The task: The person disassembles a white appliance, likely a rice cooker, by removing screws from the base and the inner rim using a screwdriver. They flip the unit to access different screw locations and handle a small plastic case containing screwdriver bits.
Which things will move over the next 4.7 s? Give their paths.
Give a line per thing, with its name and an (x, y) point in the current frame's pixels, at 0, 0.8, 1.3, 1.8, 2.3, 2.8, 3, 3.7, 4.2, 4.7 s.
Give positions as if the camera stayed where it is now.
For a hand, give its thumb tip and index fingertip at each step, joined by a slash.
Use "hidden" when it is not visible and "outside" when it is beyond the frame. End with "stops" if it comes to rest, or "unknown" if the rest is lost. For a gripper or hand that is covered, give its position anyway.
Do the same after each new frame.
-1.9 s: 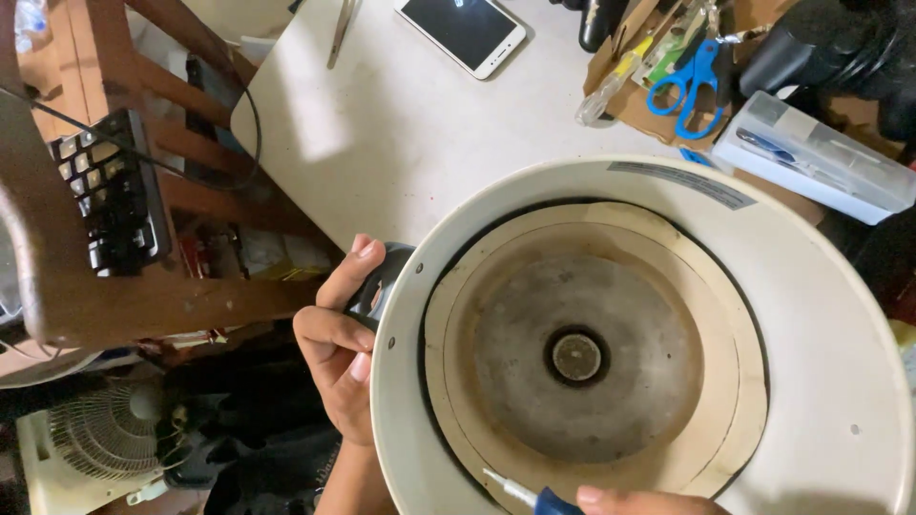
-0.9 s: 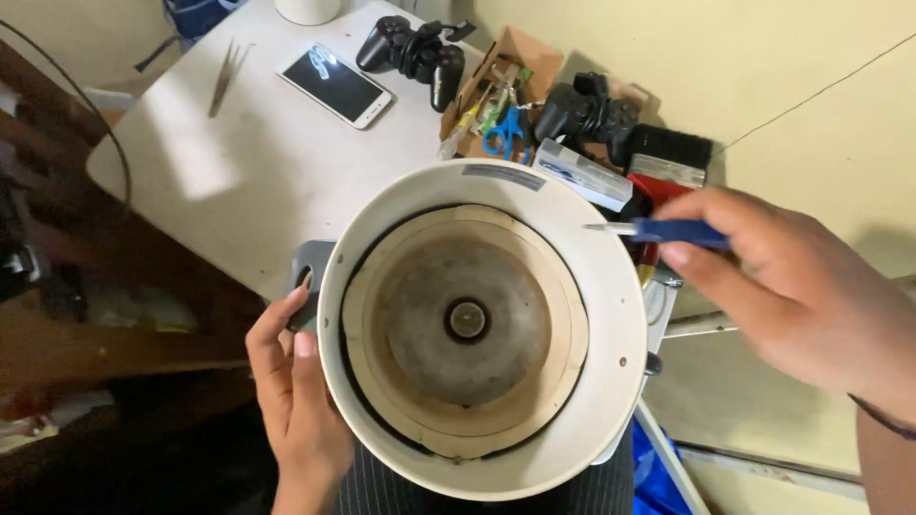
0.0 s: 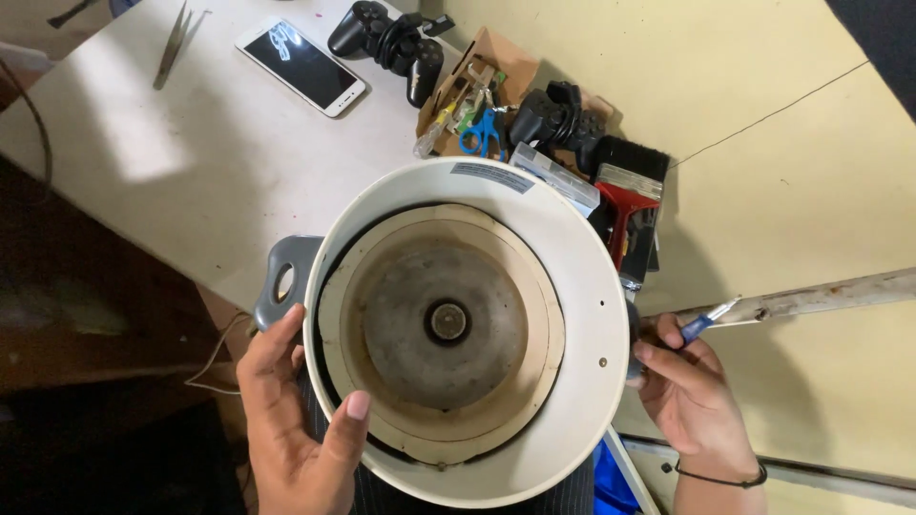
white rice cooker body: (464, 332) (461, 332) (455, 328) (445, 314) (447, 319) (440, 322) (434, 316) (406, 328) (449, 292) (476, 316)
blue-handled screwdriver: (701, 323) (700, 325) (717, 358) (720, 380) (709, 387) (678, 362) (678, 331) (610, 433) outside outside
gray plastic cooker handle: (634, 343) (630, 349) (627, 353) (612, 361) (609, 366) (617, 366) (599, 363) (520, 413) (430, 441) (355, 448)
left hand: (358, 394)/(296, 314) (350, 394)/(298, 315) (324, 363)/(290, 288) (523, 439)/(514, 398) outside (584, 398)/(580, 380) (579, 400)/(576, 376) (494, 436)/(499, 422) (367, 429)/(390, 442) (283, 397)/(315, 438)
right hand: (642, 354)/(665, 349) (642, 345)/(673, 340) (640, 364)/(680, 367) (626, 388)/(682, 390) (625, 388)/(668, 399) (617, 379)/(666, 386) (653, 340)/(659, 341) (615, 369)/(611, 400) (537, 485)/(546, 470) (493, 509)/outside

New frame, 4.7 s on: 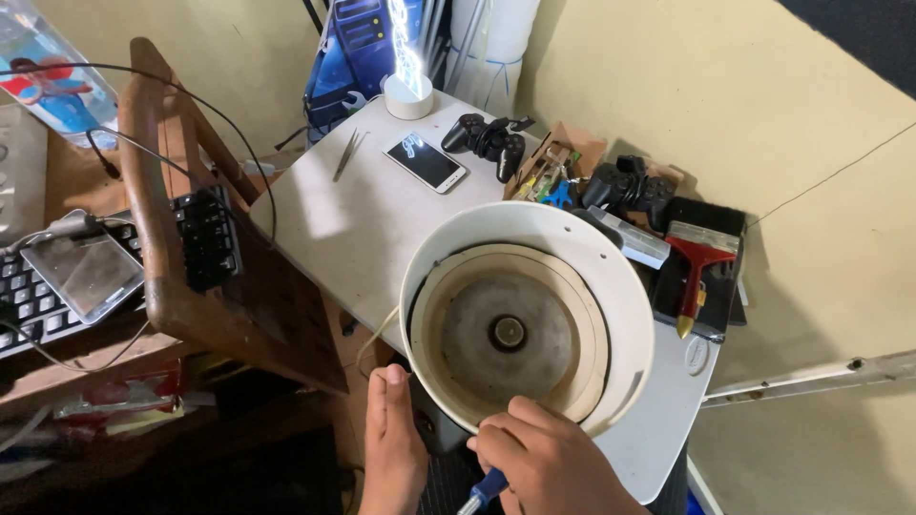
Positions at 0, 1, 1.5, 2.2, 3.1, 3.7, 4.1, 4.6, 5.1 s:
white rice cooker body: (525, 322) (555, 350) stops
blue-handled screwdriver: (484, 492) (489, 299) (481, 336) (473, 342) (467, 344) (475, 340) stops
gray plastic cooker handle: (434, 422) (420, 382) stops
left hand: (389, 368)/(407, 405) (407, 352)/(424, 342) (420, 353)/(429, 343) stops
right hand: (533, 473)/(503, 475) (498, 315)/(504, 315) (500, 341)/(489, 338) (494, 347)/(480, 342) (475, 338)/(513, 361) (474, 346)/(491, 352) (474, 351)/(483, 360) (472, 348)/(485, 344) (493, 339)/(480, 338)

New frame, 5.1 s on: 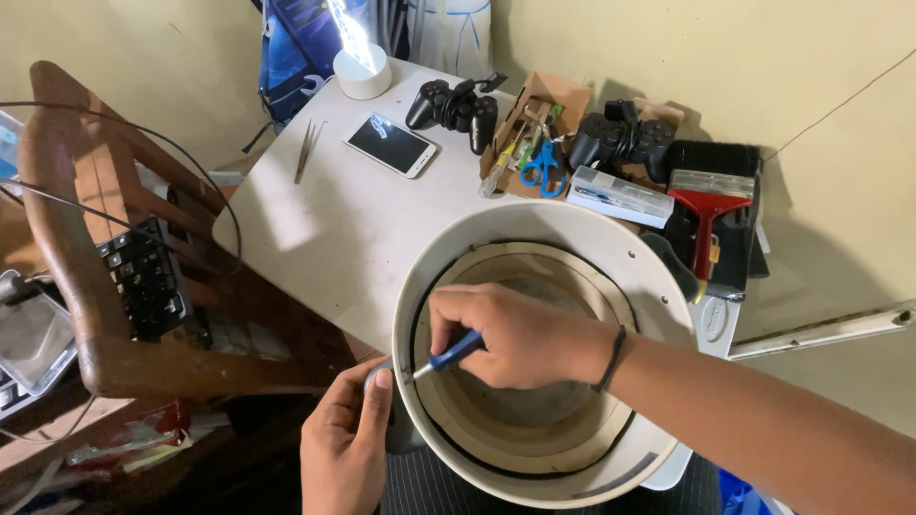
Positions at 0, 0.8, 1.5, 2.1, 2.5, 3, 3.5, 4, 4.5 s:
white rice cooker body: (544, 353) (536, 351) (535, 355) (531, 358) (536, 356) (534, 361) stops
blue-handled screwdriver: (452, 353) (449, 343) (436, 355) (434, 358) (449, 349) (447, 355) stops
right hand: (466, 350)/(450, 353) (449, 351)/(464, 350) (446, 350)/(490, 366) (443, 357)/(483, 361) (449, 364)/(452, 356) (455, 366)/(444, 350) (449, 363)/(462, 360) (439, 377)/(441, 353) (421, 366)/(417, 365)

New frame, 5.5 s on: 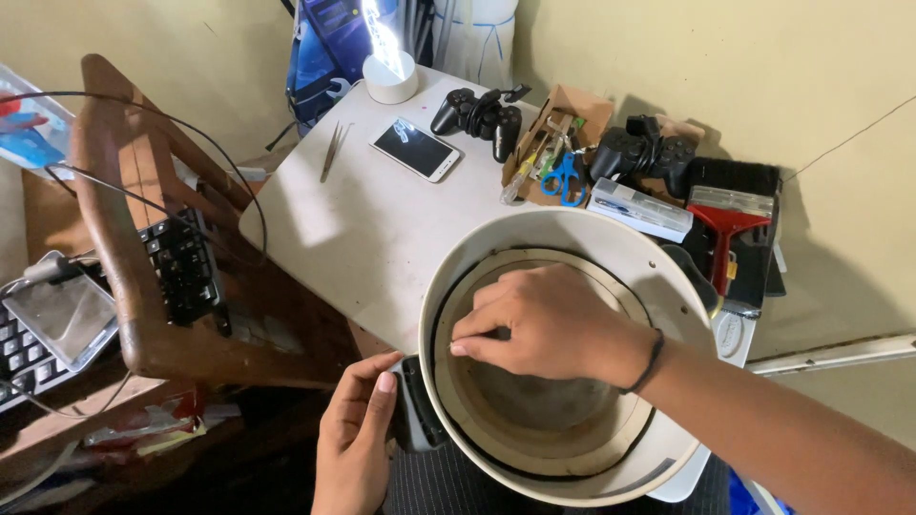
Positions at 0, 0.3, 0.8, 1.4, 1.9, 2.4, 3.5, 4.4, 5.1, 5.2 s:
blue-handled screwdriver: (497, 333) (547, 363) (631, 411) (731, 470) hidden hidden (726, 374) (697, 330) stops
gray plastic cooker handle: (415, 405) (406, 420) (488, 463) (510, 464) (402, 379) outside (611, 448) (656, 391) stops
small metal screw: hidden (525, 321) (747, 433) (700, 400) (617, 392) hidden (657, 347) stops
left hand: (386, 376)/(404, 360) (368, 393)/(391, 362) (452, 437)/(454, 406) (502, 479)/(482, 417) (395, 389)/(356, 345) outside/(585, 509) (613, 456)/(601, 424) (631, 413)/(618, 369) stops
right hand: (459, 342)/(460, 345) (544, 334)/(531, 323) (752, 452)/(739, 430) (714, 418)/(694, 422) (631, 407)/(616, 399) (676, 336)/(666, 326) (701, 375)/(697, 358) (682, 338)/(681, 320) (634, 235)/(652, 178) (628, 235)/(646, 185)

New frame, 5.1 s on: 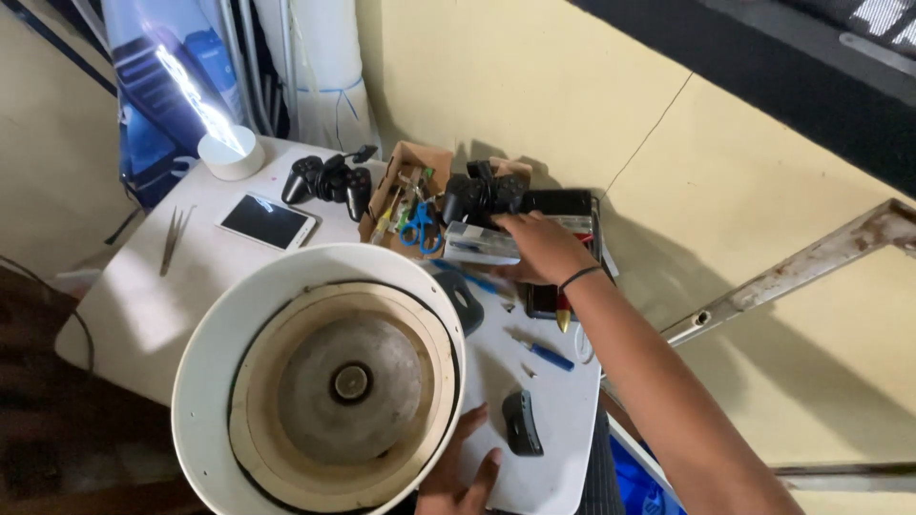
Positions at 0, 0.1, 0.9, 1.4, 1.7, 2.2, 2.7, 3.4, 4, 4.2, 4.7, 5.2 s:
gray plastic cooker handle: (521, 423) (521, 423) (521, 423) (537, 438) (509, 478) (501, 480) stops
clear plastic bit case: (482, 245) (479, 244) (487, 244) (570, 384) (541, 406) (521, 435) (534, 430) stops
left hand: (497, 456)/(487, 412) (496, 452)/(487, 412) (501, 456)/(489, 425) (533, 456)/(529, 417) (479, 474)/(504, 450) (511, 477)/(469, 417) (506, 461)/(485, 423) (499, 457)/(487, 428) stops
right hand: (487, 275)/(494, 221) (486, 274)/(494, 225) (496, 279)/(498, 231) (572, 425)/(582, 377) (547, 445)/(555, 401) (525, 475)/(532, 406) (555, 405)/(544, 394) (553, 420)/(535, 408) (557, 402)/(549, 397) (570, 398)/(561, 377) (578, 433)/(571, 424) (581, 424)/(569, 421)

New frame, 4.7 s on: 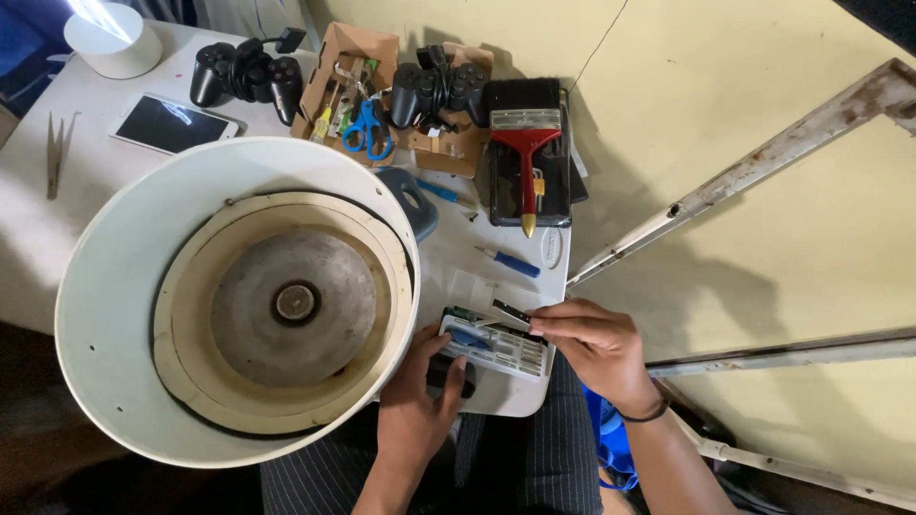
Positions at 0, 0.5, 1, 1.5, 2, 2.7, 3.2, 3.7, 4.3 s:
clear plastic bit case: (494, 332) (494, 333) (496, 330) (496, 331) (494, 332) (505, 346) (496, 311) stops
white screwdriver bit tray: (492, 346) (492, 346) (496, 346) (497, 345) (507, 337) (533, 295) (506, 333) (501, 339) (503, 349)
left hand: (460, 363)/(446, 336) (461, 362)/(447, 337) (458, 361)/(445, 334) (456, 361)/(445, 332) (468, 371)/(435, 325) (471, 358)/(464, 330) (472, 344)/(479, 316) (465, 346)/(475, 318) (479, 361)/(484, 331)
right hand: (541, 333)/(534, 325) (544, 325)/(532, 323) (515, 375)/(521, 335) (514, 372)/(518, 335) (529, 367)/(531, 323) (557, 332)/(560, 284) (530, 366)/(533, 318) (526, 374)/(530, 321) (517, 342)/(507, 324)

